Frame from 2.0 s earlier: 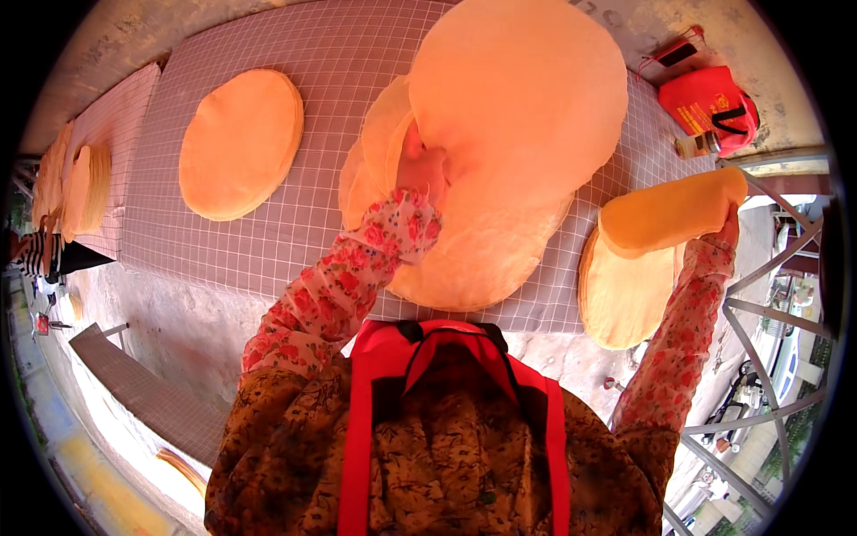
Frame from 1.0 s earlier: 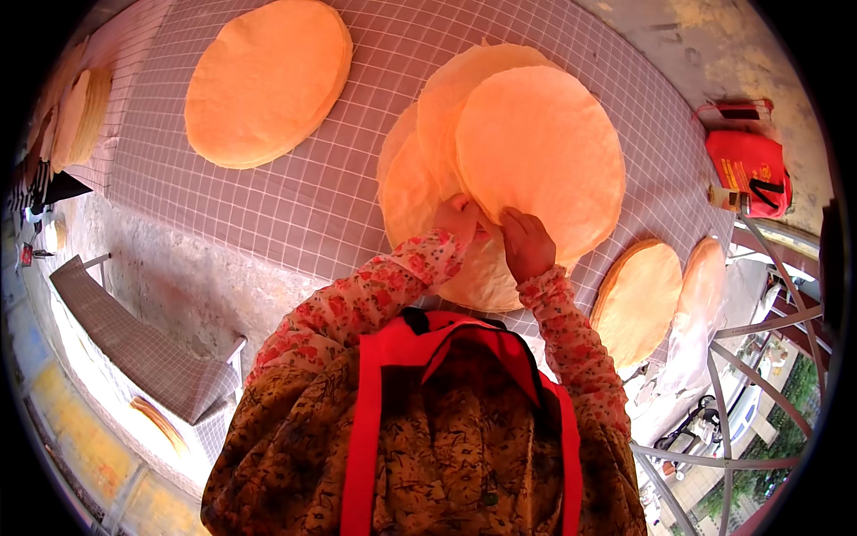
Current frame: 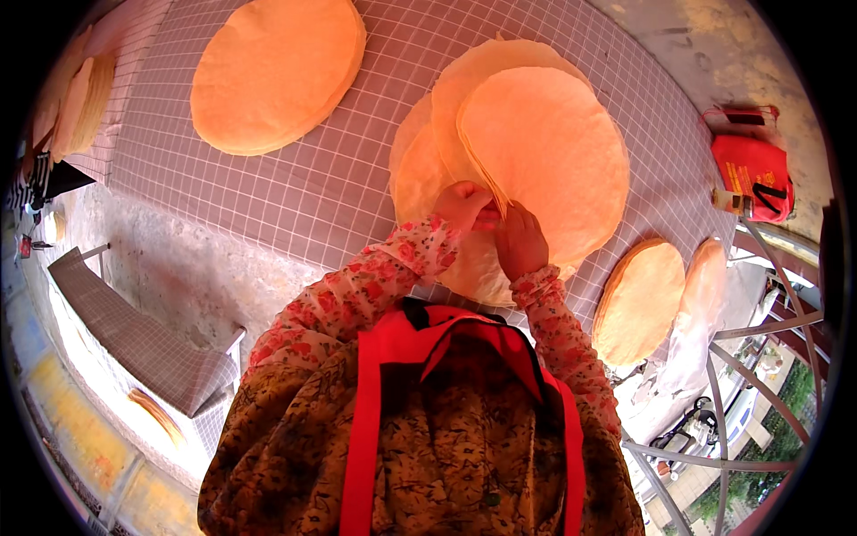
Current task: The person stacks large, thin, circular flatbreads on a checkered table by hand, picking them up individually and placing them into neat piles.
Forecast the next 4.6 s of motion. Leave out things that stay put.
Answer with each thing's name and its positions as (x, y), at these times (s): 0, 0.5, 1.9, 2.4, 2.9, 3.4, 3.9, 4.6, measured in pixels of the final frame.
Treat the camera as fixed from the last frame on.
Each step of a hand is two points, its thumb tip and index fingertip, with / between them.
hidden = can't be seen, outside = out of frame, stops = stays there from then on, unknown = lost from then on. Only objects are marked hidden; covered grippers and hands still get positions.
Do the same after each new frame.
stack of round flatbreads: (545, 161) (604, 89) (710, 101) (682, 114) (535, 160) (565, 145) (517, 188) (499, 182)
thin round flatbread: hidden hidden (559, 156) (530, 159) hidden hidden hidden hidden
left hand: (487, 193)/(486, 193) (463, 155)/(454, 155) (489, 174)/(493, 175) (469, 194)/(476, 196) (479, 204)/(484, 202) (412, 226)/(401, 215) (451, 226)/(451, 222) (415, 190)/(415, 194)
right hand: (503, 223)/(509, 208) (582, 146)/(585, 138) (789, 128)/(782, 112) (758, 114)/(750, 104) (490, 230)/(498, 209) (557, 214)/(554, 198) (513, 233)/(520, 222) (466, 238)/(464, 227)

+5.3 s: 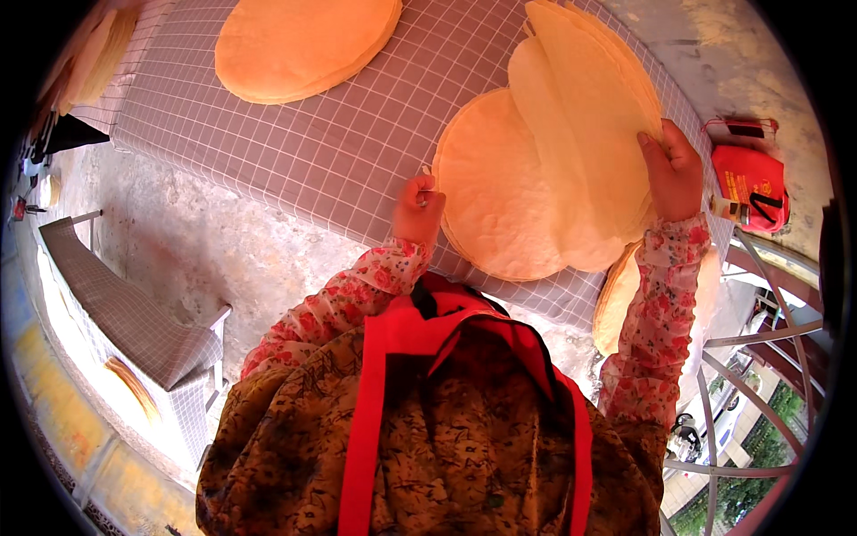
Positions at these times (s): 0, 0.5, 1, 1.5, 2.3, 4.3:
stack of round flatbreads: (596, 114) (589, 113) (718, 124) (532, 162) (541, 180) (616, 85)
thin round flatbread: (556, 167) (531, 162) (516, 163) hidden hidden hidden
left hand: (442, 196)/(431, 182) (503, 184)/(510, 189) (462, 196)/(462, 200) (484, 212)/(482, 209) (463, 216)/(464, 211) (433, 170)/(432, 171)
right hand: (643, 138)/(640, 123) (638, 132)/(630, 119) (741, 130)/(734, 117) (490, 218)/(491, 199) (520, 233)/(513, 220) (643, 176)/(643, 150)

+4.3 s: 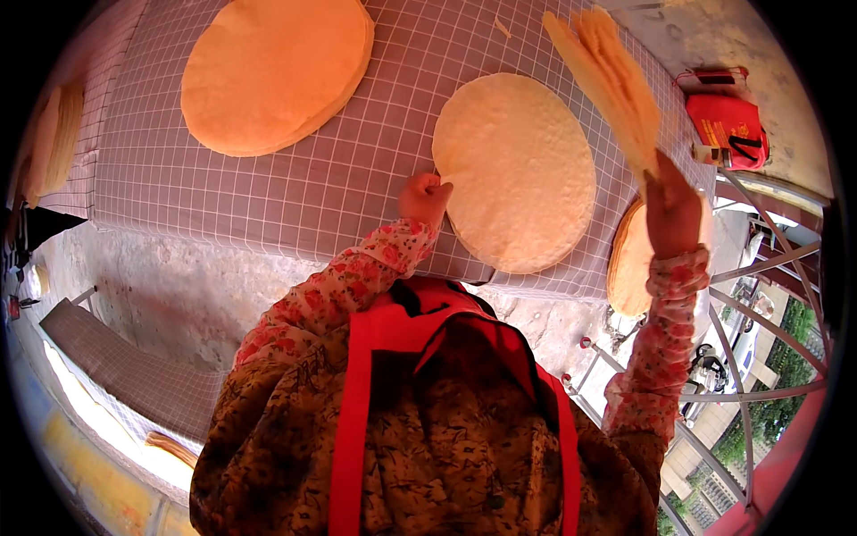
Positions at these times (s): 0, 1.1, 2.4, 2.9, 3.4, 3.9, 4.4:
stack of round flatbreads: (613, 87) (544, 180) (504, 135) (499, 132) (502, 132) (502, 135) (500, 140)
pale thin round flatbread: (514, 173) (492, 231) hidden hidden hidden hidden hidden
left hand: (443, 186)/(440, 186) (461, 194)/(461, 197) (434, 167)/(445, 148) (442, 174)/(453, 151) (447, 174)/(455, 157) (442, 163)/(452, 155) (427, 133)/(419, 119)
right hand: (646, 174)/(644, 149) (526, 242)/(524, 227) (518, 228)/(511, 206) (451, 175)/(461, 156) (443, 179)/(458, 142) (445, 180)/(453, 154) (446, 225)/(464, 182)

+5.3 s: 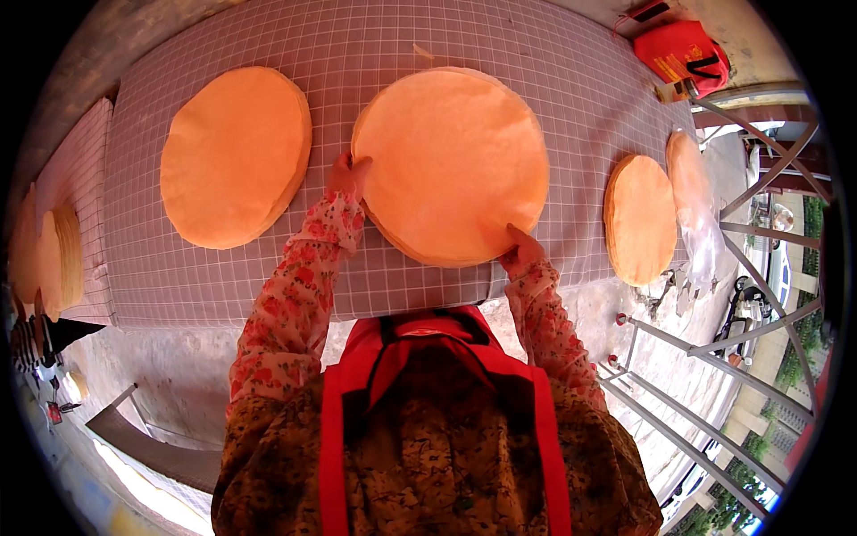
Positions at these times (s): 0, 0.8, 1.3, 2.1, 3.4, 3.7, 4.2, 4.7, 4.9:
stack of round flatbreads: (451, 166) (487, 166) stops
thin round flatbread: hidden (496, 163) (499, 166) (589, 97) hidden hidden hidden hidden hidden
left hand: (371, 160)/(367, 152) (429, 212)/(436, 204) (434, 194)/(435, 184) (440, 206)/(431, 180) (442, 214)/(433, 175) (442, 213)/(433, 176) (442, 211)/(434, 176) (445, 207)/(433, 177) (444, 204)/(434, 177)
right hand: (512, 227)/(510, 225) (491, 198)/(503, 172) (475, 207)/(475, 202) (555, 160)/(553, 153) (444, 202)/(451, 181) (451, 218)/(453, 202) (451, 220)/(456, 200) (447, 215)/(453, 197) (455, 224)/(455, 203)

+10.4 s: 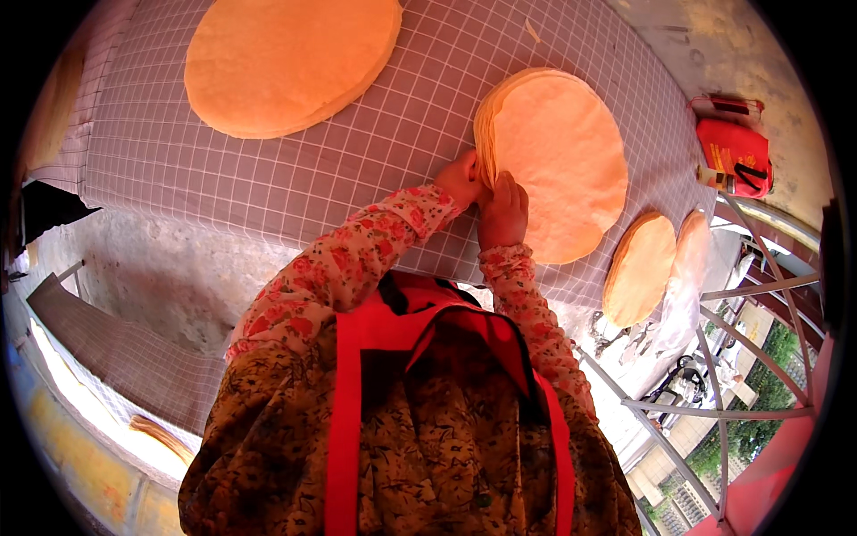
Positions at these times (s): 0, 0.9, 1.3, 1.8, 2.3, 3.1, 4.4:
stack of round flatbreads: (552, 165) (609, 149) (669, 121) (522, 157) (536, 167) stops
left hand: (487, 183)/(494, 154) (499, 180)/(497, 174) (513, 113)/(528, 94) (446, 151)/(449, 135) (451, 140)/(448, 131) (441, 141)/(440, 144) (450, 146)/(446, 141)
right hand: (484, 191)/(501, 175) (627, 161)/(621, 136) (726, 230)/(734, 203) (560, 217)/(560, 210) (583, 234)/(583, 223) (570, 230)/(567, 229) (583, 223)/(592, 223)

